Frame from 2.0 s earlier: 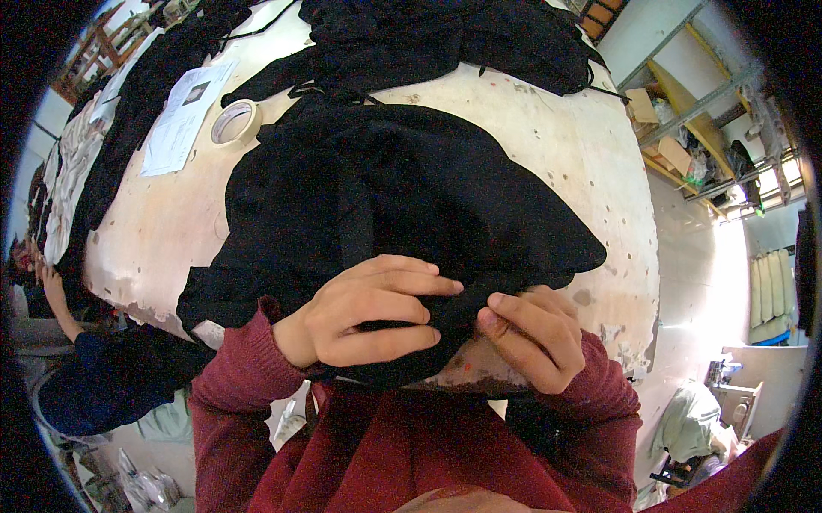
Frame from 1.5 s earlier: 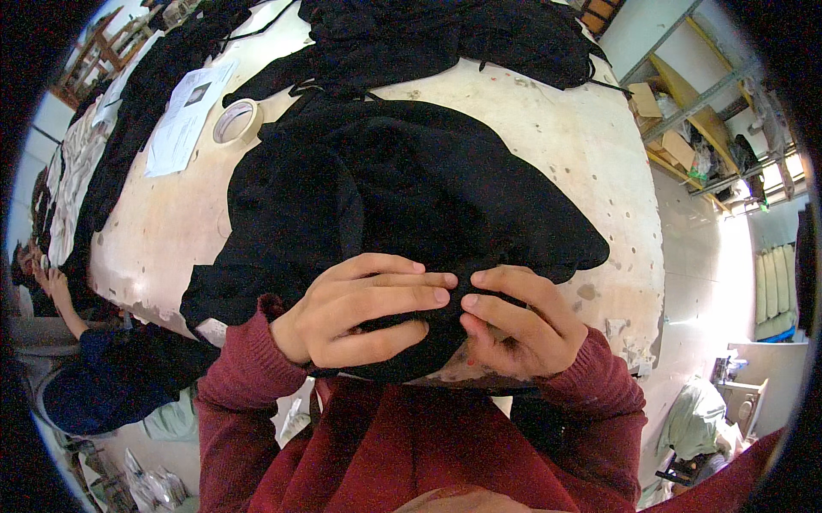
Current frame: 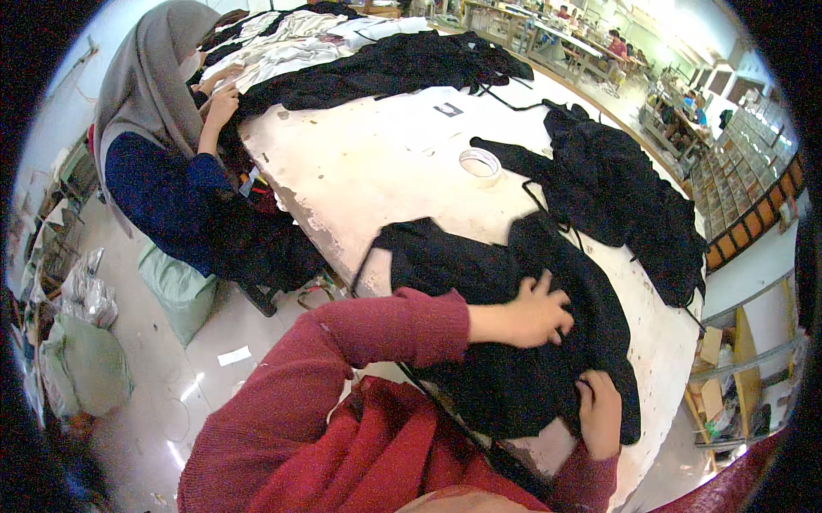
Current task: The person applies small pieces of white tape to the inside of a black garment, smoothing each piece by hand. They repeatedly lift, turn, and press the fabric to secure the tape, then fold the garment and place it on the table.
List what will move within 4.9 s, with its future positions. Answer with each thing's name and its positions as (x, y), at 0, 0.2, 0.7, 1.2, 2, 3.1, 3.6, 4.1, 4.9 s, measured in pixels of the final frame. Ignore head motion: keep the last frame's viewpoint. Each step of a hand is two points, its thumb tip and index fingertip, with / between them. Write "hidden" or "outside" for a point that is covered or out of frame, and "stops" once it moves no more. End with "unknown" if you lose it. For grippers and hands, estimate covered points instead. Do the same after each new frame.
black garment: (520, 336) (555, 360) (595, 363) (586, 355) stops
left hand: (550, 339)/(560, 331) (585, 401)/(591, 395) (652, 238)/(663, 227) (571, 306)/(578, 289) (556, 336)/(571, 301) (559, 375)/(581, 332) (565, 349)/(579, 298) (561, 354)/(575, 301) (557, 342)/(573, 307)
right hand: (584, 386)/(586, 380) (618, 415)/(623, 410) (690, 341)/(699, 322) (596, 371)/(610, 354) (606, 374)/(624, 356) (569, 380)/(586, 373) (573, 388)/(591, 382) (580, 384)/(597, 372) (593, 376)/(614, 370)

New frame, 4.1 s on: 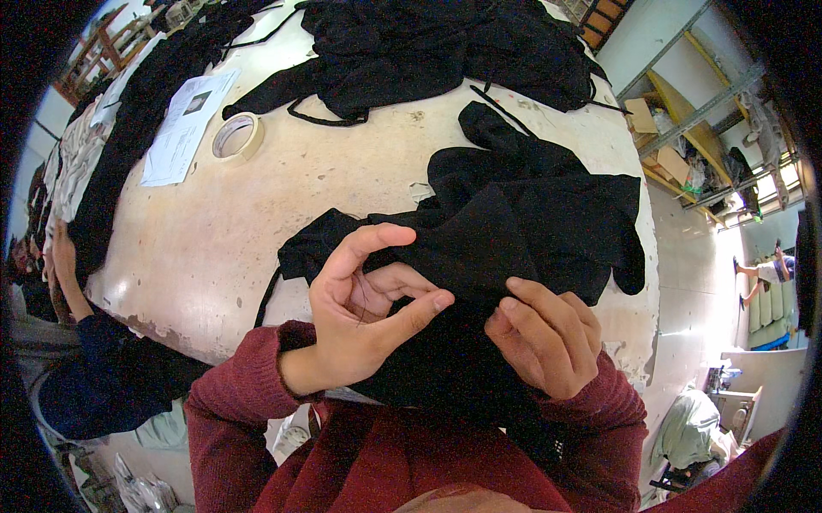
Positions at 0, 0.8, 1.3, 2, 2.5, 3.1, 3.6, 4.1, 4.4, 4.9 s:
left hand: (433, 306)/(402, 225) (416, 293)/(399, 241) (407, 290)/(380, 235) (416, 270)/(414, 252) (400, 255)/(398, 240) (392, 316)/(376, 340) (391, 347)/(363, 341) (215, 178)/(211, 177) (365, 233)/(370, 253) (385, 278)/(395, 273)
right hand: (494, 315)/(500, 301) (507, 289)/(526, 284) (528, 310)/(528, 299) (476, 311)/(486, 288) (505, 296)/(505, 278) (528, 320)/(522, 300) (534, 317)/(536, 303) (583, 264)/(583, 239) (545, 275)/(542, 295) (525, 257)/(565, 207)

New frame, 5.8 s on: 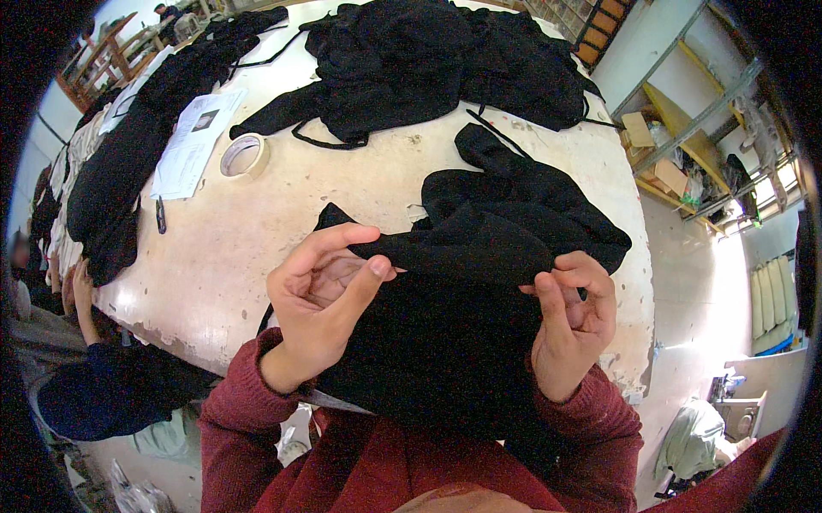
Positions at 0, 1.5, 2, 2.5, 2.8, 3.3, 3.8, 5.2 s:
black garment: (462, 295) (435, 249) (436, 178) (453, 169) (456, 180) (469, 241) (443, 320) (418, 347)
roll of masking tape: (244, 156) (244, 156) (244, 156) (244, 156) (244, 156) (244, 156) (244, 156) (448, 233)
left hand: (378, 268)/(370, 229) (379, 215)/(384, 185) (389, 228)/(385, 185) (383, 225)/(373, 181) (385, 229)/(377, 186) (393, 240)/(389, 200) (455, 283)/(451, 255) (438, 298)/(444, 293)
right hand: (542, 282)/(564, 269) (506, 233)/(512, 218) (514, 240)/(523, 223) (517, 242)/(528, 222) (500, 257)/(505, 245) (490, 260)/(488, 257) (491, 276)/(484, 271) (487, 238)/(484, 158)

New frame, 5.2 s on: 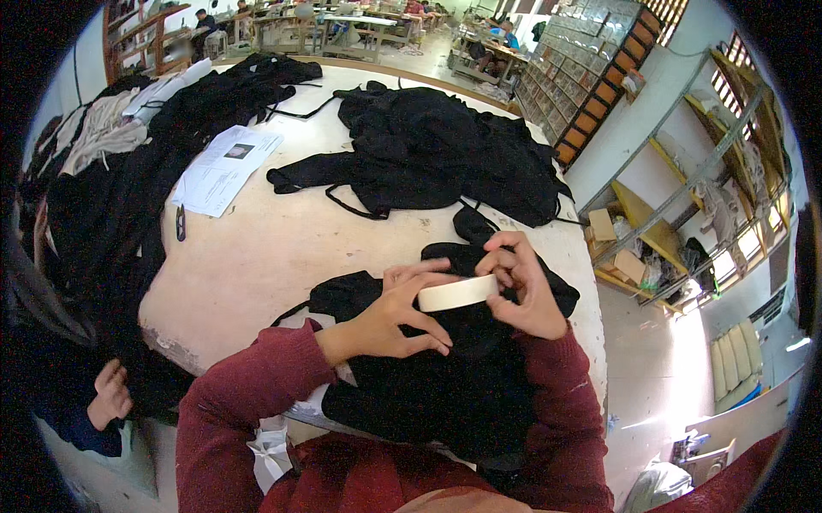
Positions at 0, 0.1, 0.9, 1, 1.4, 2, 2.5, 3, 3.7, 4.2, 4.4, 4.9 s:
black garment: (450, 359) (460, 359) (466, 332) (466, 332) (466, 332) (466, 332) (466, 332) (453, 330) (445, 334) (445, 333) (446, 339) (432, 372)
roll of masking tape: (457, 294) (456, 296) (419, 303) (420, 305) (420, 298) (417, 306) (425, 308) (428, 287) hidden hidden hidden hidden
small piece of white tape: hidden hidden hidden hidden hidden hidden hidden hidden hidden (419, 300) (425, 297) (448, 277)
left hand: (438, 345)/(446, 340) (437, 351)/(447, 346) (426, 343)/(432, 332) (427, 347)/(434, 336) (431, 345)/(436, 335) (439, 351)/(432, 339) (443, 355)/(437, 346) (432, 305)/(418, 304) (415, 301)/(393, 307) (417, 302)/(405, 307) (416, 301)/(407, 305) (444, 277)/(428, 267)
right hand: (485, 299)/(489, 243) (479, 303)/(486, 250) (453, 292)/(454, 290) (454, 294)/(455, 293) (447, 301)/(454, 289) (445, 301)/(445, 297) (450, 294)/(449, 296) (446, 299)/(442, 289) (424, 309)/(425, 298) (428, 309)/(430, 296) (431, 305)/(432, 299) (458, 270)/(458, 252)

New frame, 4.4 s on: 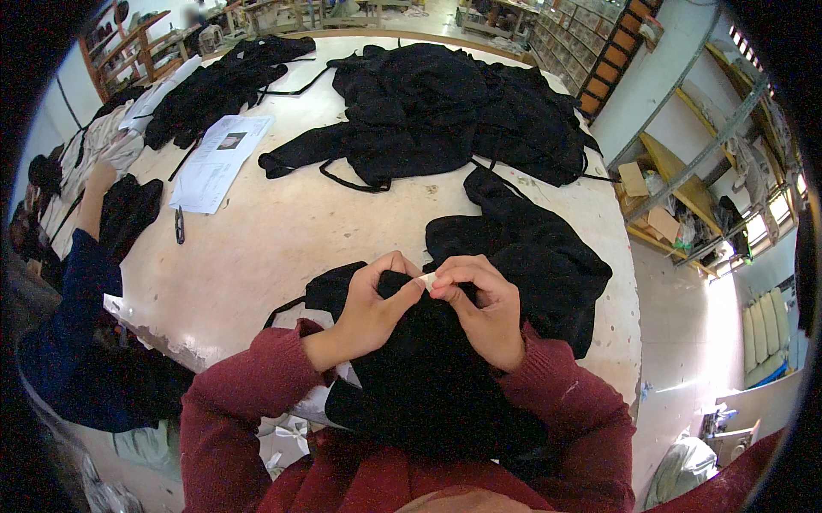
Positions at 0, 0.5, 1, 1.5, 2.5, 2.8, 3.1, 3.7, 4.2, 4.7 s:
black garment: (447, 336) (439, 365) (445, 376) (399, 405) (445, 354) (467, 349) (460, 333) (442, 336) stops
roll of masking tape: hidden hidden (421, 193) (286, 191) stops
small piece of white tape: (429, 280) (455, 255) (378, 161) (288, 212) (508, 262) (491, 272) (497, 309) (523, 403) (524, 398) (528, 394)
left hand: (421, 285)/(410, 289) (450, 255)/(434, 244) (452, 321)/(438, 317) (414, 336)/(397, 326) (440, 310)/(429, 314) (444, 335)/(412, 328) (421, 347)/(410, 347) (389, 379)/(383, 372) (373, 349)/(355, 356) (373, 353)/(356, 359)
right hand: (436, 289)/(436, 283) (463, 248)/(464, 226) (408, 217)/(373, 152) (308, 277)/(292, 200) (497, 317)/(509, 255) (481, 330)/(495, 255) (477, 348)/(470, 318) (485, 417)/(493, 405) (493, 396)/(492, 421) (497, 399)/(502, 421)

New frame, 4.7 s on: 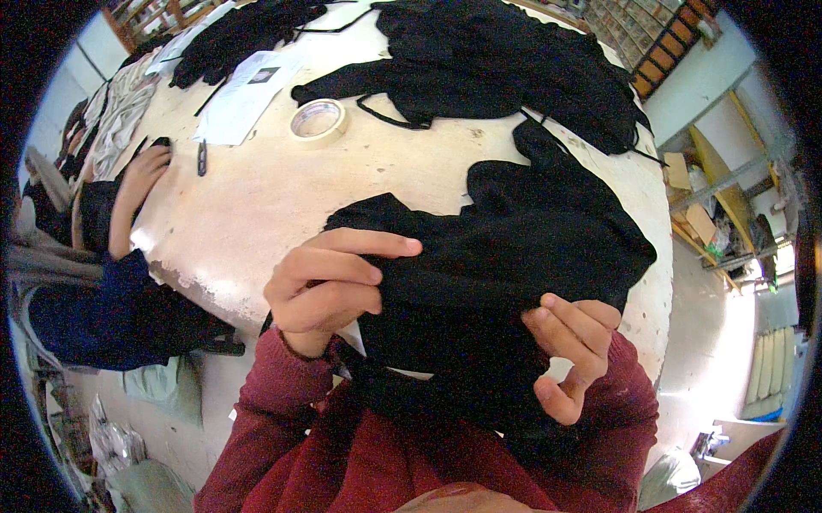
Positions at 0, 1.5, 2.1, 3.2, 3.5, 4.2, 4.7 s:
black garment: (475, 285) (469, 293) (483, 290) (475, 301) (463, 286) (486, 295) (522, 286)
small piece of white tape: (559, 369) (577, 307) hidden (446, 263) (399, 225) hidden hidden
left hand: (395, 297)/(374, 302) (385, 316)/(402, 298) (424, 273)/(415, 267) (429, 270)/(413, 237) (399, 226)/(406, 211) (356, 272)/(354, 276) (354, 259)/(347, 265)
right hand: (523, 370)/(526, 396) (544, 307)/(551, 276) (535, 256)/(557, 253) (448, 279)/(473, 221) (472, 249)/(470, 225) (588, 347)/(598, 359) (581, 348)/(585, 366)

